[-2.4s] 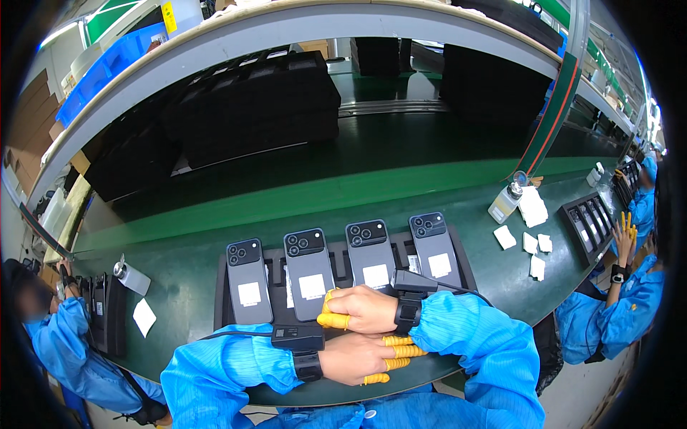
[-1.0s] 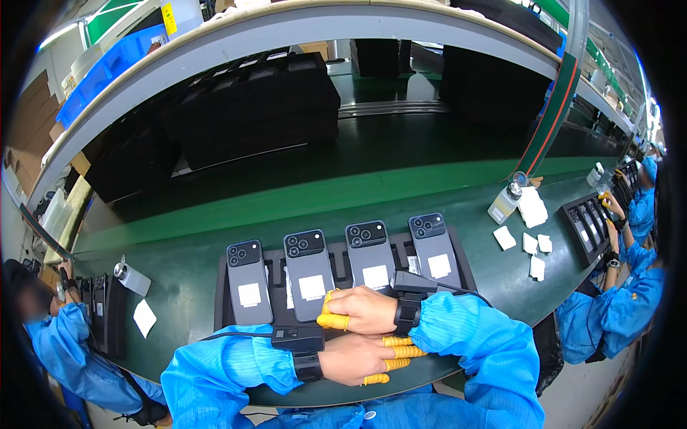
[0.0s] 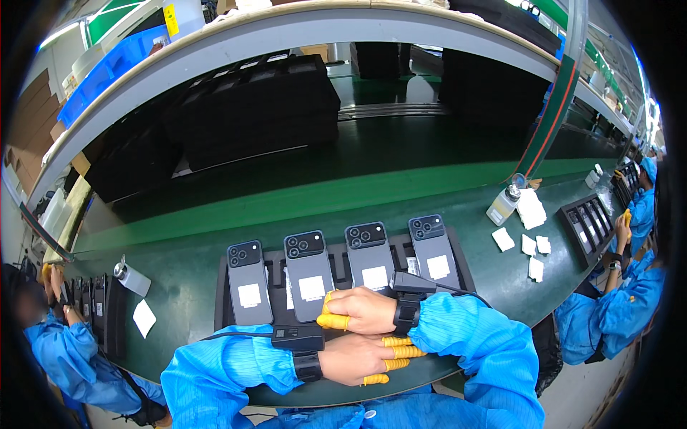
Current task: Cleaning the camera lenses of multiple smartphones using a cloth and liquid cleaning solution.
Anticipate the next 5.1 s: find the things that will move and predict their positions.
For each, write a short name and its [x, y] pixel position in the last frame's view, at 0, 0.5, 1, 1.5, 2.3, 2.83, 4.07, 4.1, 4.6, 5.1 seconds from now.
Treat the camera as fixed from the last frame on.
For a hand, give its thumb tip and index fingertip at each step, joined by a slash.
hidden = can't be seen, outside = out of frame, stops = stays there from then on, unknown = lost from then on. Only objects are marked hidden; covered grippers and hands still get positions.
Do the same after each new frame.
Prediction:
folded white cleaning cloth: [503, 239] [503, 239] [503, 239] [501, 233] [517, 221] [494, 212] [333, 261] [336, 261] [335, 253] [340, 255]
left hand: [381, 379]/[402, 360] [383, 381]/[413, 362] [379, 378]/[403, 362] [378, 382]/[398, 365] [377, 379]/[400, 362] [307, 371]/[319, 338] [319, 236]/[346, 247] [319, 236]/[345, 244] [314, 243]/[334, 236] [329, 251]/[336, 243]
right hand: [330, 321]/[323, 318] [401, 256]/[395, 246] [511, 235]/[512, 224] [498, 238]/[494, 223] [520, 218]/[516, 207] [501, 200]/[487, 194] [362, 244]/[349, 238] [358, 251]/[346, 244] [363, 238]/[352, 233] [359, 251]/[356, 240]

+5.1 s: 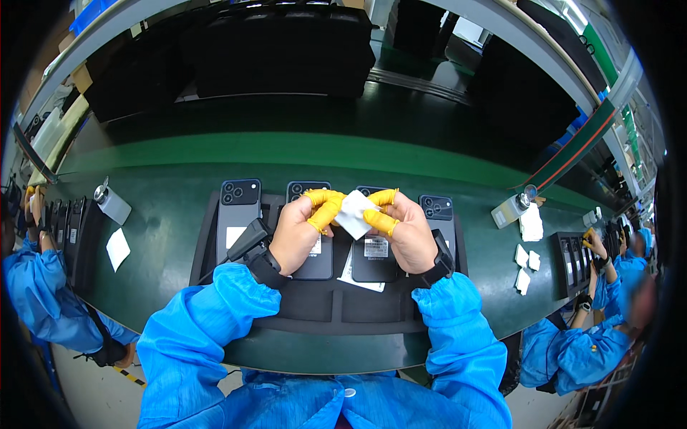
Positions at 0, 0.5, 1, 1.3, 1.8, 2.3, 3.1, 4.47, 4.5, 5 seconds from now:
folded white cleaning cloth: [355, 213] [354, 217] [358, 212] [337, 211] [382, 193] [542, 189] [513, 193] [450, 216] [444, 217] [420, 224]
left hand: [335, 207]/[342, 200] [336, 203]/[345, 200] [343, 222]/[343, 185] [321, 215]/[321, 202] [322, 217]/[326, 188] [331, 230]/[341, 210] [283, 333]/[297, 312] [352, 285]/[389, 264] [356, 302]/[392, 280] [396, 338]/[419, 309]
right hand: [366, 213]/[364, 202] [359, 222]/[357, 206] [364, 217]/[369, 203] [335, 216]/[345, 201] [386, 196]/[390, 187] [544, 194]/[545, 183] [514, 201]/[511, 191] [460, 226]/[454, 214] [457, 228]/[451, 217] [427, 248]/[422, 229]

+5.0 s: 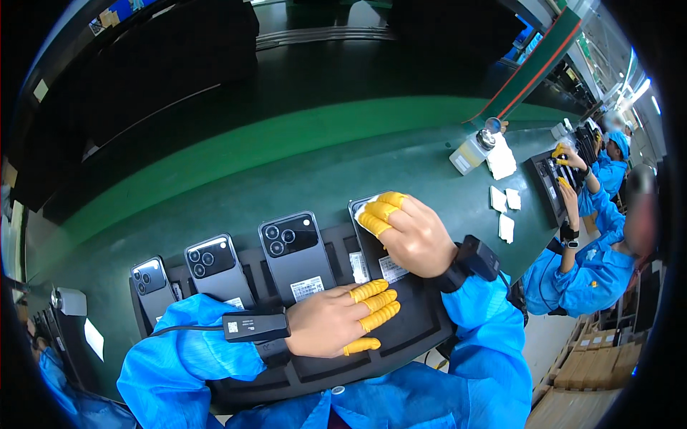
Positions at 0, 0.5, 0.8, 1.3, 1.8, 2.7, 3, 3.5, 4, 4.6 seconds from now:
folded white cleaning cloth: [365, 211] [358, 208] [361, 210] [368, 224] [370, 227] [375, 212] [359, 207] [369, 225] [379, 215] [383, 218]
right hand: [382, 237]/[369, 219] [377, 235]/[364, 213] [379, 236]/[362, 214] [390, 249]/[373, 232] [392, 250]/[374, 234] [395, 234]/[382, 213] [375, 233]/[369, 219] [386, 253]/[390, 250] [401, 232]/[384, 214] [401, 238]/[389, 225]

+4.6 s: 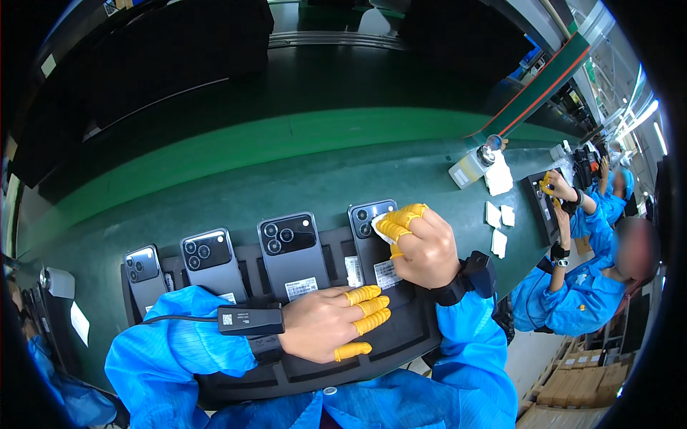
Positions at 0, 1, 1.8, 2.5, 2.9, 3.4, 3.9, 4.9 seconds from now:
folded white cleaning cloth: [381, 225] [361, 228] [361, 227] [355, 220] [379, 228] [421, 193] [406, 195] [404, 196]
left hand: [368, 346]/[386, 313] [353, 343]/[374, 315] unknown
right hand: [397, 247]/[387, 233] [369, 245]/[371, 242] [368, 243]/[370, 237] [367, 238]/[365, 229] [389, 253]/[387, 248] [436, 208]/[430, 199] [418, 210]/[415, 202] [418, 210]/[414, 202]

